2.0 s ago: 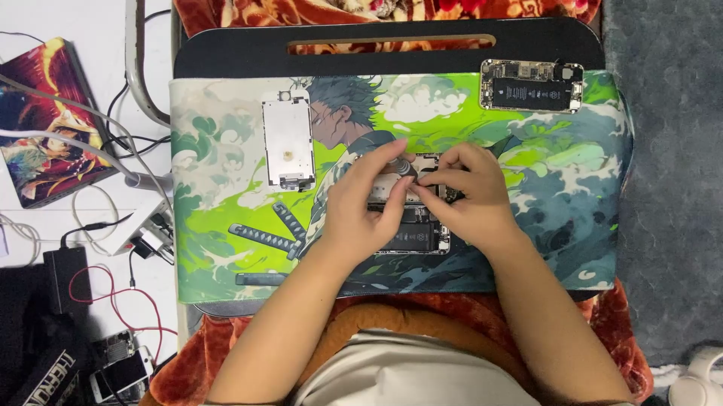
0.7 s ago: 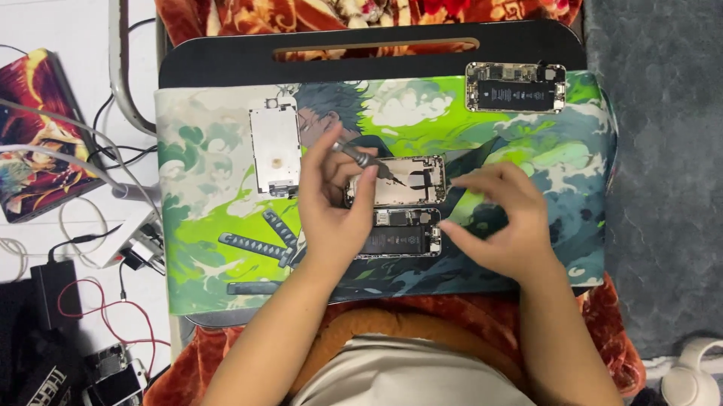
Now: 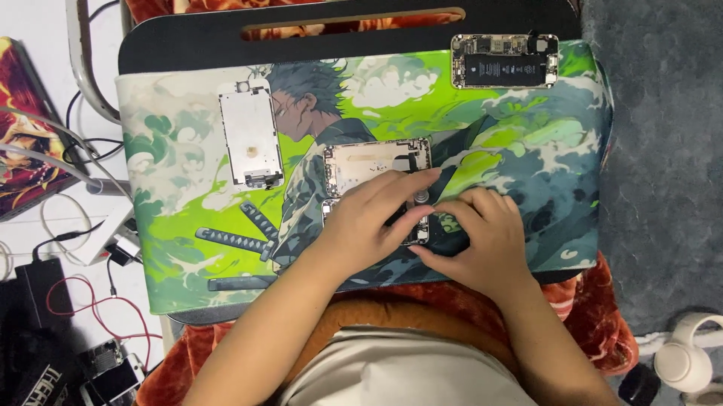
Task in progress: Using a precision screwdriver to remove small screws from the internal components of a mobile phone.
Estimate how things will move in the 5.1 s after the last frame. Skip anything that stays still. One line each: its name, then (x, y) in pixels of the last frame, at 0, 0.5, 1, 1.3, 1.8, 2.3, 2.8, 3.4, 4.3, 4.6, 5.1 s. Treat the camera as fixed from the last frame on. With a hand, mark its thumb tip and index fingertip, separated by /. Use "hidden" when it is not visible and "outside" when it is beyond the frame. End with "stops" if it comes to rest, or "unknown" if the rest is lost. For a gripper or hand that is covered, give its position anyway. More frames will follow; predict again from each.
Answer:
gray precision screwdriver: (420, 200) (420, 197) (419, 199) (423, 210) (422, 209) (406, 191) (399, 188) (401, 190) hidden hidden hidden
left hand: (431, 208)/(439, 173) (433, 205)/(439, 171) (425, 211)/(431, 176) (429, 221)/(442, 191) (430, 219)/(445, 188) (414, 206)/(422, 170) (409, 198)/(417, 163) (412, 200)/(421, 167) (430, 212)/(432, 216) (434, 219)/(405, 233) (421, 221)/(422, 228)

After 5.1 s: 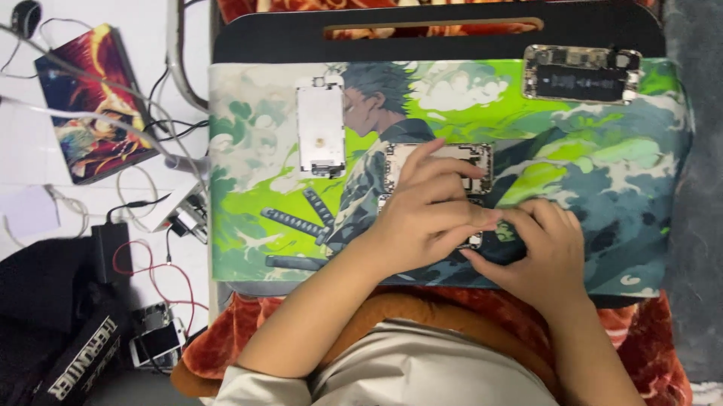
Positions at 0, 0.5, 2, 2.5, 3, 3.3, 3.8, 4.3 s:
gray precision screwdriver: hidden hidden (434, 147) (427, 146) (409, 140) (422, 148) (431, 153) (431, 156)
left hand: (489, 219)/(488, 227) (474, 220)/(491, 222) (436, 164)/(439, 121) (425, 161)/(419, 115) (411, 155)/(399, 110) (421, 167)/(418, 122) (427, 173)/(429, 131) (435, 173)/(425, 130)
right hand: (465, 245)/(492, 221) (463, 247)/(492, 220) (470, 248)/(487, 217) (455, 180)/(453, 170) (461, 172)/(459, 159) (497, 152)/(486, 153) (501, 156)/(490, 153) (455, 179)/(454, 174)

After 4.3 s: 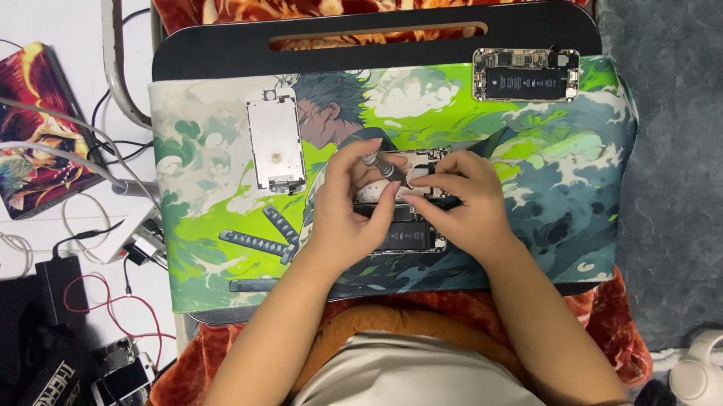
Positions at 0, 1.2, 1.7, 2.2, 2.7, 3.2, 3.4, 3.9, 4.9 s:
gray precision screwdriver: (385, 168) (376, 165) (400, 185) (407, 190) (409, 189) (411, 189) (404, 181) (411, 189) (403, 183)
left hand: (391, 184)/(376, 143) (380, 184)/(362, 141) (405, 203)/(407, 161) (405, 204)/(415, 172) (425, 202)/(440, 194) (413, 198)/(428, 164) (402, 193)/(409, 155) (415, 200)/(427, 169) (406, 197)/(405, 156)
right hand: (414, 187)/(412, 182) (439, 230)/(447, 197) (430, 250)/(450, 210) stops

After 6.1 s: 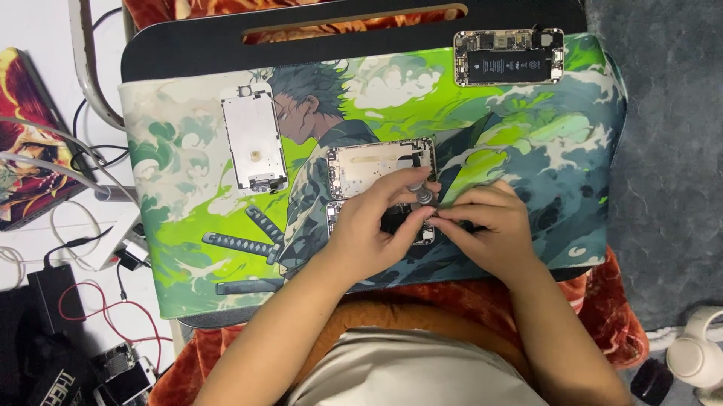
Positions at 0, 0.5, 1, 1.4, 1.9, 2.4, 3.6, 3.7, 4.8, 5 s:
left hand: (429, 207)/(426, 170) (426, 206)/(424, 170) (430, 211)/(437, 179) (429, 211)/(439, 181) (429, 210)/(436, 178) (430, 210)/(437, 179) (436, 225)/(467, 229) (440, 224)/(472, 228) (436, 223)/(470, 232) (460, 219)/(456, 230)
right hand: (433, 214)/(437, 215) (427, 234)/(438, 205) (422, 246)/(445, 218) (423, 245)/(445, 218) (422, 244)/(445, 219) (421, 244)/(443, 217) (426, 236)/(448, 220) (423, 237)/(454, 225) (427, 235)/(446, 225) (430, 237)/(443, 222)

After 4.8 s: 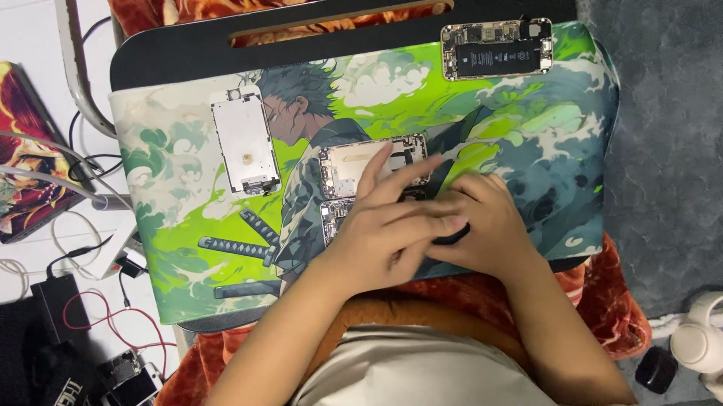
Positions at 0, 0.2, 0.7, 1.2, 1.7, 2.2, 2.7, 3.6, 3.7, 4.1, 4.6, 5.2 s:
gray precision screwdriver: hidden hidden (397, 177) (334, 141) (345, 143) (373, 150) (373, 153) (336, 152) (350, 154) (356, 154) (369, 166) (405, 197)
left hand: (426, 218)/(459, 227) (449, 214)/(447, 224) (407, 187)/(403, 149) (342, 155)/(317, 105) (349, 160)/(336, 115) (380, 163)/(365, 125) (384, 166)/(365, 130) (348, 160)/(320, 129) (359, 167)/(338, 133) (362, 168)/(344, 133) (375, 176)/(355, 141) (409, 210)/(440, 194)
right hand: (421, 231)/(440, 220) (425, 233)/(437, 218) (417, 236)/(432, 208) (416, 236)/(428, 209) (419, 233)/(428, 211) (419, 230)/(429, 210) (431, 201)/(435, 185) (430, 157)/(426, 153) (436, 154)/(429, 152) (418, 167)/(412, 161) (404, 172)/(400, 172) (420, 175)/(412, 185)

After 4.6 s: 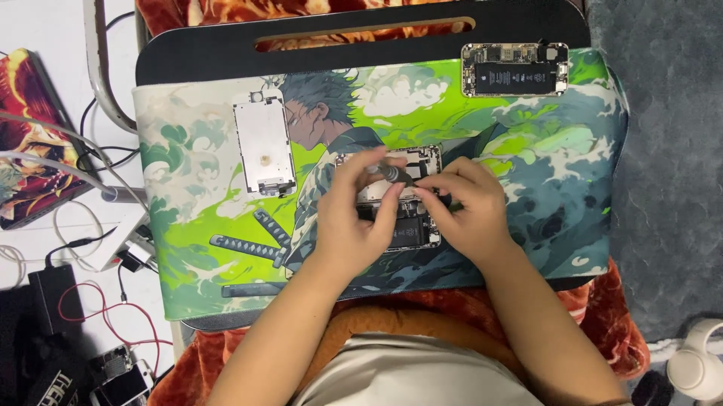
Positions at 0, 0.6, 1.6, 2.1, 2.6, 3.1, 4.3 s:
gray precision screwdriver: (391, 173) (425, 205) (425, 199) (430, 201) (446, 231) (453, 229) (457, 224)
left hand: (395, 183)/(379, 148) (429, 218)/(460, 204) (431, 215)/(432, 176) (434, 213)/(439, 176) (461, 242)/(469, 241) (453, 229)/(473, 243) (443, 236)/(470, 239)
right hand: (420, 181)/(417, 181) (438, 185)/(428, 195) (425, 247)/(447, 214) (426, 249)/(447, 218) (442, 229)/(447, 220) (431, 236)/(452, 217) (428, 240)/(448, 220)

